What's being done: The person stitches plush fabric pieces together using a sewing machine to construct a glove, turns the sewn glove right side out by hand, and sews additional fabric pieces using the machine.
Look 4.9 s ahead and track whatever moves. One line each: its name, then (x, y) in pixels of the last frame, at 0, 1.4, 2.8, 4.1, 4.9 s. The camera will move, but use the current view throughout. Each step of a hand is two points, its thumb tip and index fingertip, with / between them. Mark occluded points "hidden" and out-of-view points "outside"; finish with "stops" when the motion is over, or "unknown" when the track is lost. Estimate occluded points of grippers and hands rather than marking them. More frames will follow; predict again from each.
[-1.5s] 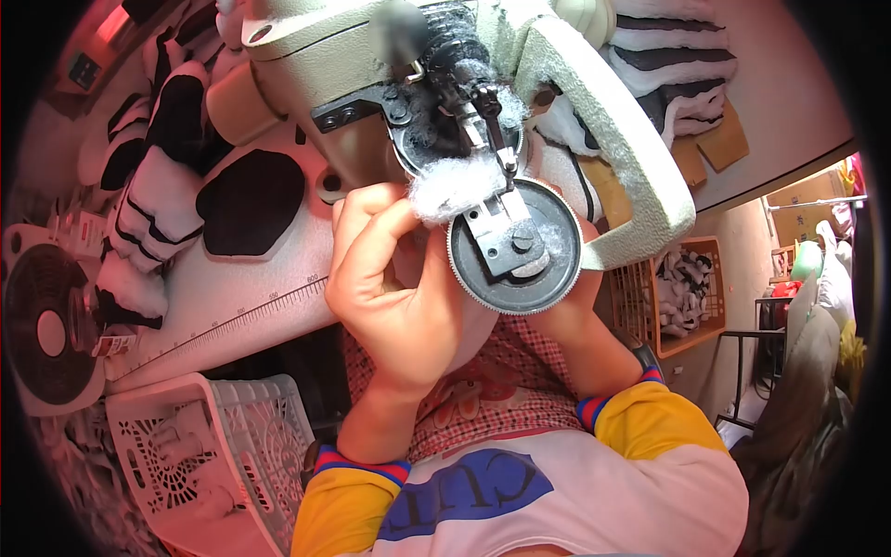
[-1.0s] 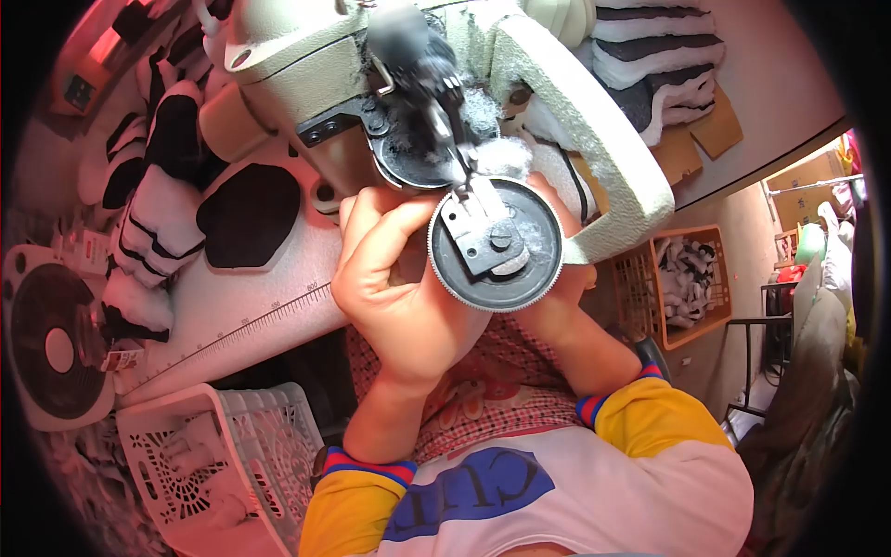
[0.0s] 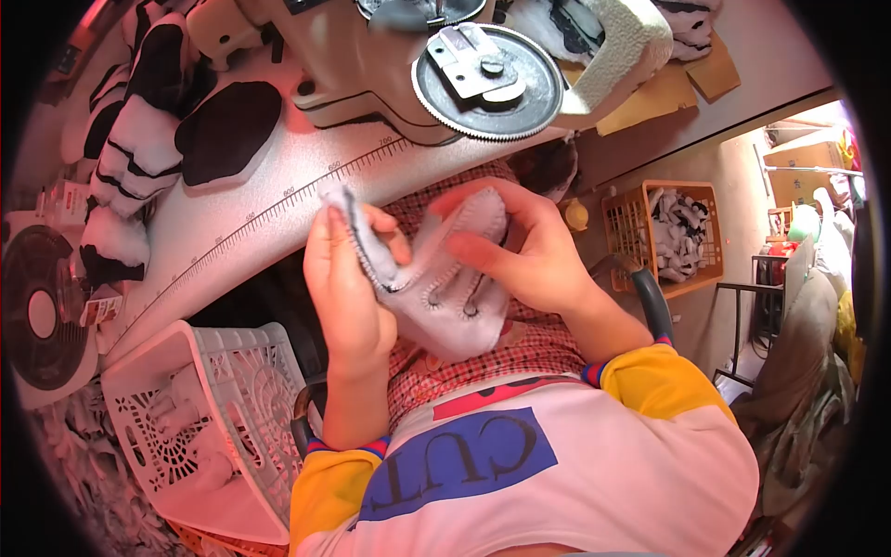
white plush glove with black lining: (443, 285) (405, 202) (409, 120) (403, 212) (394, 143)
left hand: (326, 210)/(373, 221) (423, 214)/(397, 207) (419, 51)/(396, 39) (355, 204)/(343, 199) (364, 83)/(357, 75)
right hand: (453, 246)/(453, 184) (411, 227)/(417, 157) (459, 37)/(451, 28) (436, 189)/(427, 181) (433, 86)/(446, 61)

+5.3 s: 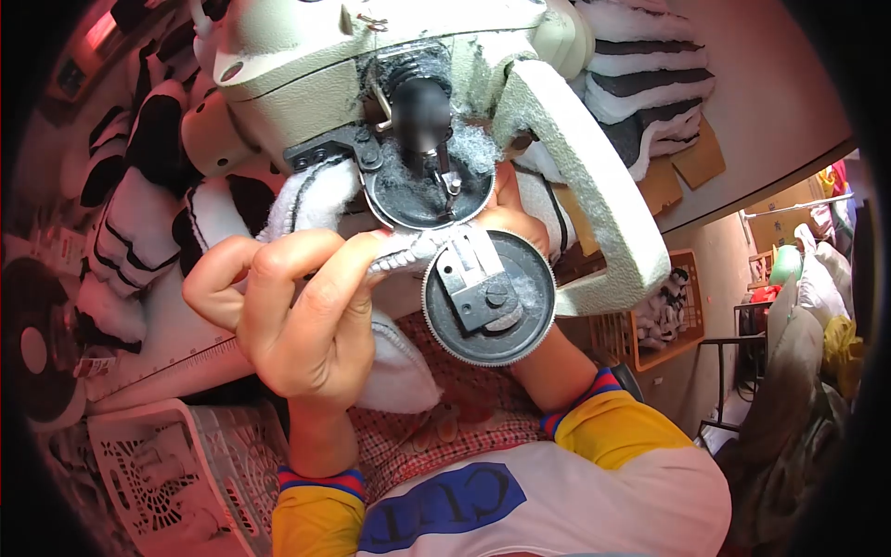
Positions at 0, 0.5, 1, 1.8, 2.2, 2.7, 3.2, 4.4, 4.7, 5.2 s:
white plush glove with black lining: (390, 313) (418, 327) (379, 289) (428, 453) (437, 482) (457, 489) (433, 449) (424, 506) outside outside
left hand: (385, 259)/(366, 240) (399, 258)/(392, 248) (448, 340)/(455, 324) (378, 427)/(352, 399) (417, 455)/(411, 450) (437, 454)/(429, 440) (309, 372)/(318, 393) (473, 527)/(471, 515) (398, 553)/outside outside
right hand: (468, 224)/(456, 174) (495, 195)/(489, 200) (479, 288)/(476, 277) (450, 466)/(467, 379) (442, 480)/(449, 415) (468, 457)/(462, 434) (531, 499)/(506, 468) (453, 462)/(458, 451) outside outside

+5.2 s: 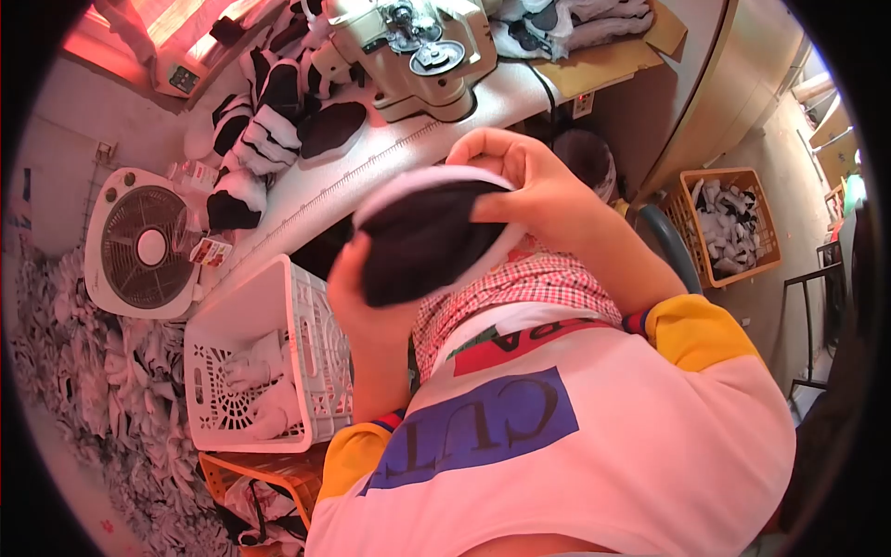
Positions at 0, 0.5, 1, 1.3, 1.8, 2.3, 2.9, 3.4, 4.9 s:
white plush glove with black lining: (432, 234) (444, 194) (446, 190) (459, 174) (457, 209) (488, 189) (432, 156) (582, 133) (582, 146)
left hand: (384, 263)/(381, 215) (427, 221)/(406, 189) (441, 221)/(411, 205) (485, 214)/(456, 208) (423, 196)/(422, 180) (513, 239)/(485, 225) (492, 219)/(494, 197) (574, 257)/(570, 255) (555, 281)/(553, 265)
right hand: (470, 216)/(450, 167) (482, 215)/(471, 136) (455, 227)/(444, 197) (438, 149)/(448, 110) (471, 236)/(404, 150) (475, 169)/(472, 125) (480, 246)/(455, 217) (553, 30)/outside (730, 49)/outside

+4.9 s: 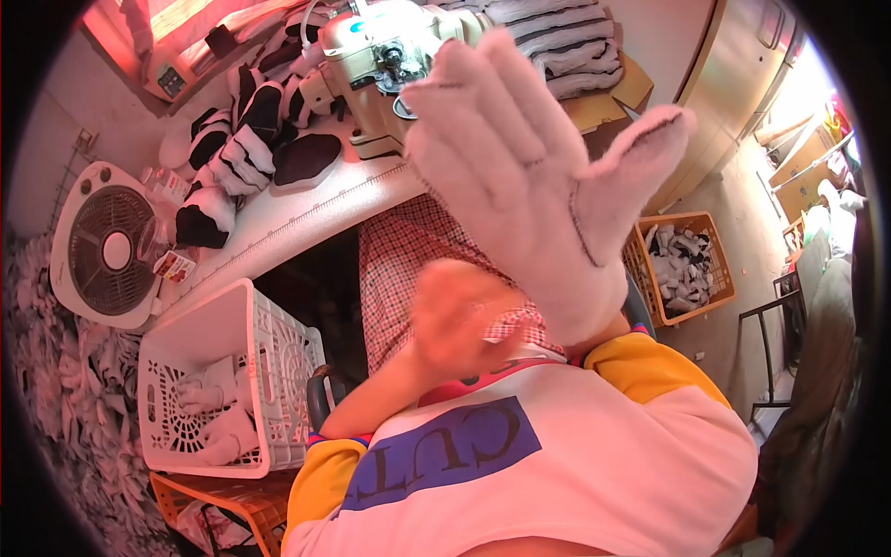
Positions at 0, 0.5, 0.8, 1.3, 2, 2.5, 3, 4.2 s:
white plush glove with black lining: (543, 195) (467, 229) (459, 240) (445, 262) (453, 240) stops
left hand: (514, 315)/(513, 300) (242, 245)/(286, 196) (283, 266)/(311, 181) (353, 213)/(356, 227) (333, 119)/(320, 119) (308, 123)/(310, 113) (299, 122)/(297, 108) (281, 132)/(277, 129)
right hand: (681, 115)/(492, 51) (397, 266)/(345, 256) (388, 277)/(347, 268) (458, 249)/(419, 231) (495, 244)/(495, 253) (539, 160)/(527, 157) (539, 159)/(530, 155) (531, 206)/(531, 203)

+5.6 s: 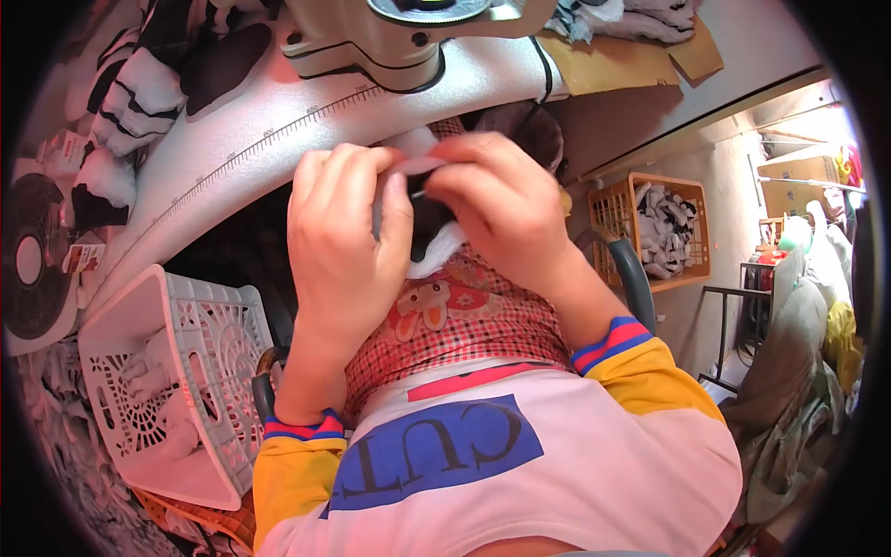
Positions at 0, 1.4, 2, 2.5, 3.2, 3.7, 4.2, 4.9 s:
white plush glove with black lining: (425, 209) (424, 193) (430, 184) (375, 87) (407, 58) (441, 74) (424, 132) (388, 47)
small white care label: (418, 166) (427, 181) (424, 181) (362, 30) hidden hidden hidden (370, 9)
left hand: (395, 193)/(390, 160) (387, 132)/(384, 143) (396, 139)/(389, 128) outside outside outside (399, 71)/(391, 51) outside
right hand: (445, 191)/(443, 183) (426, 145)/(413, 108) (430, 146)/(434, 132) (446, 3)/outside outside outside (433, 73)/(435, 50) outside

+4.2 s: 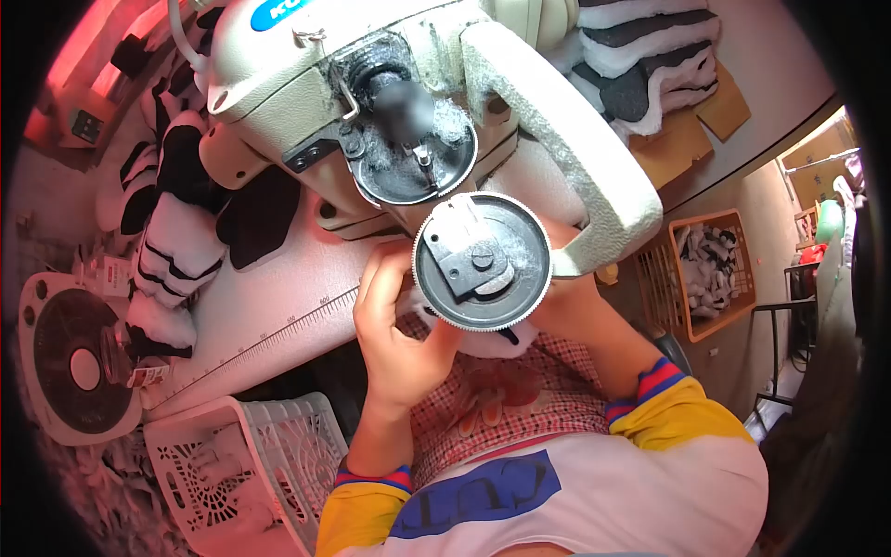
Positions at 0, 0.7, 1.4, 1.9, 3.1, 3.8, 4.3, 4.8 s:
white plush glove with black lining: (480, 327) (440, 304) (501, 377) (495, 395) stops
small white care label: hidden (412, 247) (491, 366) (490, 442) stops
sewing machine handwheel: (564, 14) (564, 14) (573, 12) (563, 9) (557, 6) outside outside (550, 3)
left hand: (450, 283)/(438, 262) (389, 230)/(375, 228) (489, 344)/(492, 327) (370, 234)/(336, 204) (404, 198)/(413, 181) (413, 177)/(406, 200) (385, 178)/(387, 195) (403, 182)/(402, 198)
right hand: (482, 270)/(480, 239) (487, 183)/(469, 173) outside outside outside outside outside outside

